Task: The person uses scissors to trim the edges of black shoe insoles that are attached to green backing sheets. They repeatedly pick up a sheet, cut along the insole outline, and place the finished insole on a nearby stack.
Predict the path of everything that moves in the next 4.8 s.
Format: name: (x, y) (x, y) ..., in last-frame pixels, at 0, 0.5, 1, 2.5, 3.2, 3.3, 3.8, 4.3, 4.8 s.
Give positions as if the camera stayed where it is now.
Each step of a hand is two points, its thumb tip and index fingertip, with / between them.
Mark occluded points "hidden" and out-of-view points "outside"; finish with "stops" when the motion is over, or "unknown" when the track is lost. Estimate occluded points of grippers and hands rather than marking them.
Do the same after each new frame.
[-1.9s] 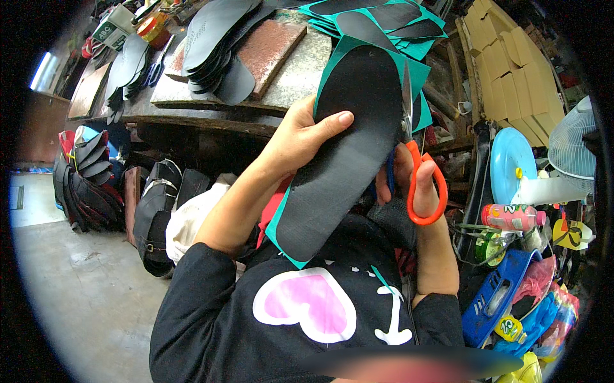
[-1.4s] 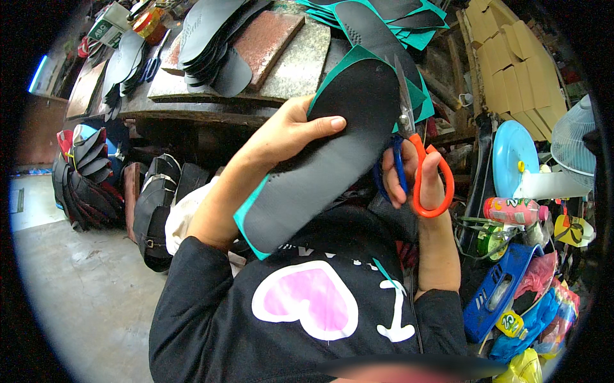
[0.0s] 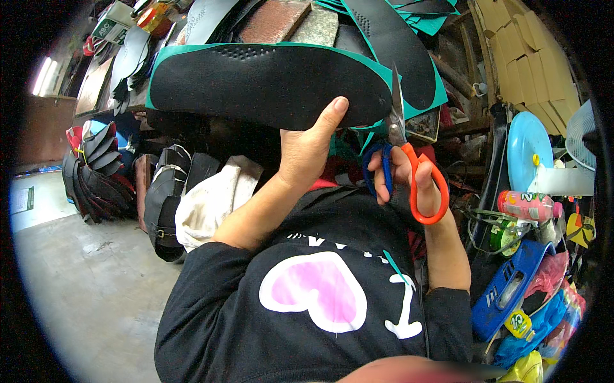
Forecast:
orange and blue scissors: (399, 142) (402, 151) (407, 155) (411, 154) (408, 138) (410, 137) (407, 135) (403, 124) (413, 110)
black insole with green backing: (271, 86) (282, 82) (298, 74) (336, 85) (352, 100) (352, 101) (351, 121) (348, 104) (367, 120)
left hand: (341, 104)/(328, 82) (338, 102)/(332, 84) (349, 114)/(343, 91) (360, 152)/(364, 118) (359, 89)/(333, 50) (363, 93)/(339, 58) (362, 111)/(346, 73) (341, 69)/(342, 50) (361, 46)/(371, 51)
right hand: (438, 168)/(375, 167) (444, 175)/(378, 180) (446, 181)/(393, 188) (441, 182)/(391, 185) (431, 157)/(377, 146) (438, 153)/(379, 135) (442, 156)/(375, 156) (440, 145)/(388, 154) (440, 130)/(371, 107)

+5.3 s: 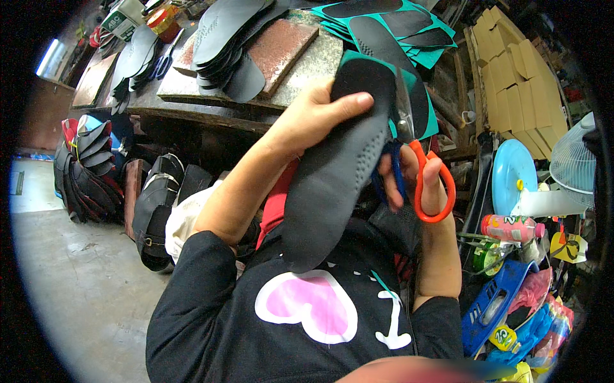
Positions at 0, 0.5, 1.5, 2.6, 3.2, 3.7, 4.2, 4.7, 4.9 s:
orange and blue scissors: (408, 140) (412, 144) (411, 155) (379, 161) (431, 147) (458, 118) (524, 174) (415, 139) (394, 162)
black insole with green backing: (343, 158) (337, 167) (306, 102) (292, 48) (228, 16) (216, 41) stops
black insole with green backing: (395, 56) (395, 56) (395, 56) (395, 56) (395, 56) (395, 56) (388, 173) (346, 95) (297, 67)
left hand: (372, 98)/(372, 102) (374, 122)/(371, 124) (348, 143)/(367, 101) (316, 110)/(315, 82) (214, 35)/(206, 26) (423, 139)/(444, 101) (370, 150)/(366, 135) (369, 147)/(356, 105) (331, 96)/(312, 67)
right hand: (445, 158)/(373, 158) (455, 167)/(380, 171) (432, 181)/(393, 184) (395, 166)/(375, 192) (422, 164)/(418, 167) (430, 130)/(445, 126) (515, 188)/(503, 172) (381, 167)/(393, 155) (390, 186)/(379, 177)

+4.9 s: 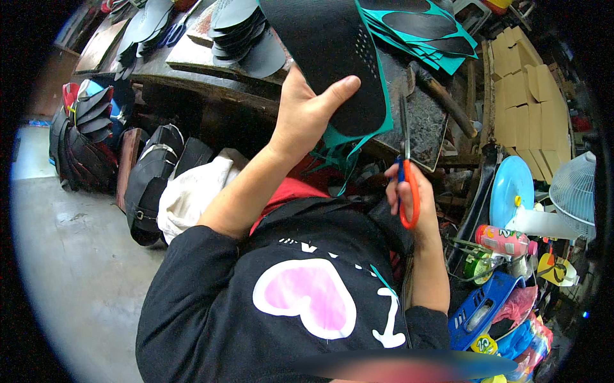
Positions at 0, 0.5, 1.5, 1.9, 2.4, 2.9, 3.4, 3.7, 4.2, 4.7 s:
orange and blue scissors: (406, 160) (398, 171) (412, 175) (421, 170) (423, 165) (424, 167) (428, 154) (437, 147) (445, 133) (437, 140)
black insole with green backing: (331, 48) (346, 62) (368, 77) (381, 94) (388, 106) (389, 128) (385, 131) (390, 136) (388, 137) (376, 133)
left hand: (357, 84)/(340, 52) (369, 92)/(354, 60) (385, 120)/(380, 92) (394, 142)/(389, 114) (387, 132)/(385, 101) (388, 114)/(376, 88) (386, 127)/(380, 102) (389, 139)/(387, 107) (403, 89)/(398, 86) (395, 89)/(389, 88)
right hand: (401, 183)/(388, 172) (435, 206)/(366, 191) (441, 206)/(380, 197) (452, 201)/(378, 177) (445, 193)/(393, 188) (444, 183)/(390, 147) (455, 178)/(390, 173) (468, 176)/(399, 166) (473, 153)/(407, 131) (467, 170)/(400, 150)

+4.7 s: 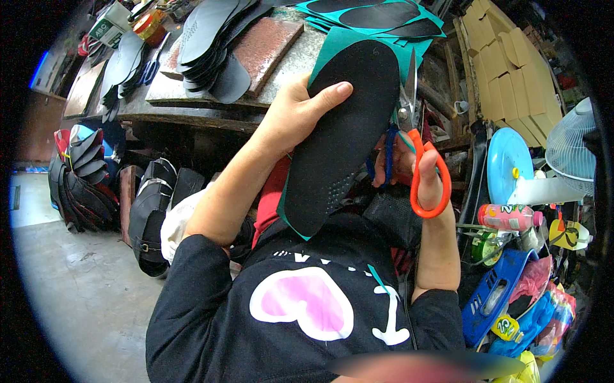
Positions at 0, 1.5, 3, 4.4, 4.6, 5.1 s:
orange and blue scissors: (409, 129) (412, 166) (396, 159) (396, 154) (391, 153) (391, 144)
black insole with green backing: (342, 136) (306, 153) (289, 74) (336, 109) (331, 115) (343, 131)
left hand: (353, 88)/(352, 88) (310, 100)/(323, 104) (341, 120)/(342, 107) (342, 185)/(351, 152) (322, 128)/(320, 78) (341, 104)/(323, 73)
right hand: (443, 154)/(375, 146) (453, 183)/(407, 197) (429, 181)/(380, 191) (419, 176)/(375, 181) (411, 173)/(371, 176) (414, 161)/(356, 158)

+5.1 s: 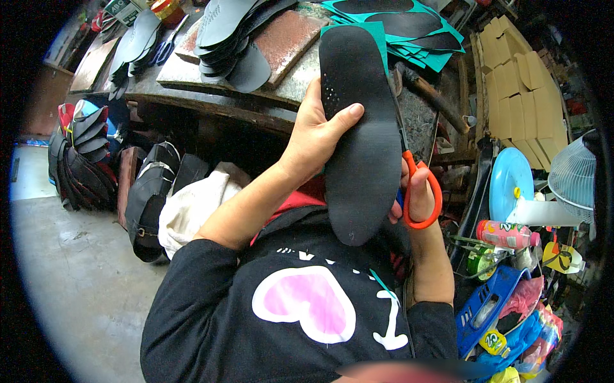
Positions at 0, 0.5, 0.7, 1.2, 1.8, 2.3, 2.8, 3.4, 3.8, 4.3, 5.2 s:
orange and blue scissors: (406, 152) (397, 144) (410, 136) (419, 135) (418, 151) (415, 164) (412, 156) (407, 154) (394, 161) (393, 160) (443, 167)
black insole with green backing: (362, 134) (351, 124) (374, 138) (368, 147) (322, 145) (311, 154) (306, 92) (290, 75) (301, 54) (227, 7) (230, 20)
black insole with green backing: (369, 5) (369, 5) (369, 5) (369, 5) (369, 5) (369, 5) (369, 5) (369, 5) (369, 5) (369, 5) (376, 57)
black insole with green backing: (405, 24) (405, 24) (405, 24) (405, 24) (405, 24) (405, 24) (405, 24) (405, 24) (405, 24) (405, 24) (422, 75)
left hand: (364, 107)/(347, 74) (351, 59)/(358, 56) (369, 64)/(371, 67) (385, 73)/(385, 76) (378, 99)/(374, 98) (369, 129)/(365, 121) (350, 112)/(358, 93) (357, 107)/(358, 110) (342, 122)/(341, 107) (227, 22)/outside (379, 108)/(369, 80)
right hand: (429, 172)/(369, 163) (425, 162)/(377, 159) (436, 156)/(376, 132) (452, 155)/(381, 132) (458, 171)/(397, 182) (451, 181)/(401, 196) (431, 183)/(390, 177) (440, 182)/(383, 180) (404, 164)/(386, 189) (404, 167)/(387, 189) (451, 181)/(420, 182)

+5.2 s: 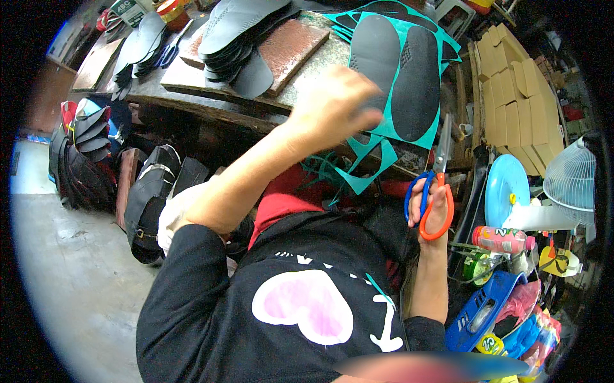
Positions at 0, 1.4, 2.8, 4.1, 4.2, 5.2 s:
orange and blue scissors: (438, 173) (402, 179) (408, 161) (393, 119) (389, 135) (381, 178)
black insole with green backing: (374, 67) (371, 82) (370, 128) (304, 63) (298, 61) (318, 83)
black insole with green backing: (418, 84) (430, 81) (423, 110) (383, 80) stops
left hand: (376, 116)/(367, 89) (359, 81)/(355, 62) (367, 145)/(369, 126) (301, 76)/(296, 56) (297, 73)/(292, 55) (310, 87)/(303, 74)
right hand: (446, 187)/(416, 189) (424, 201)/(380, 198) (436, 169)/(377, 170) (433, 115)/(372, 143) (428, 132)/(370, 156) (417, 206)/(357, 206)

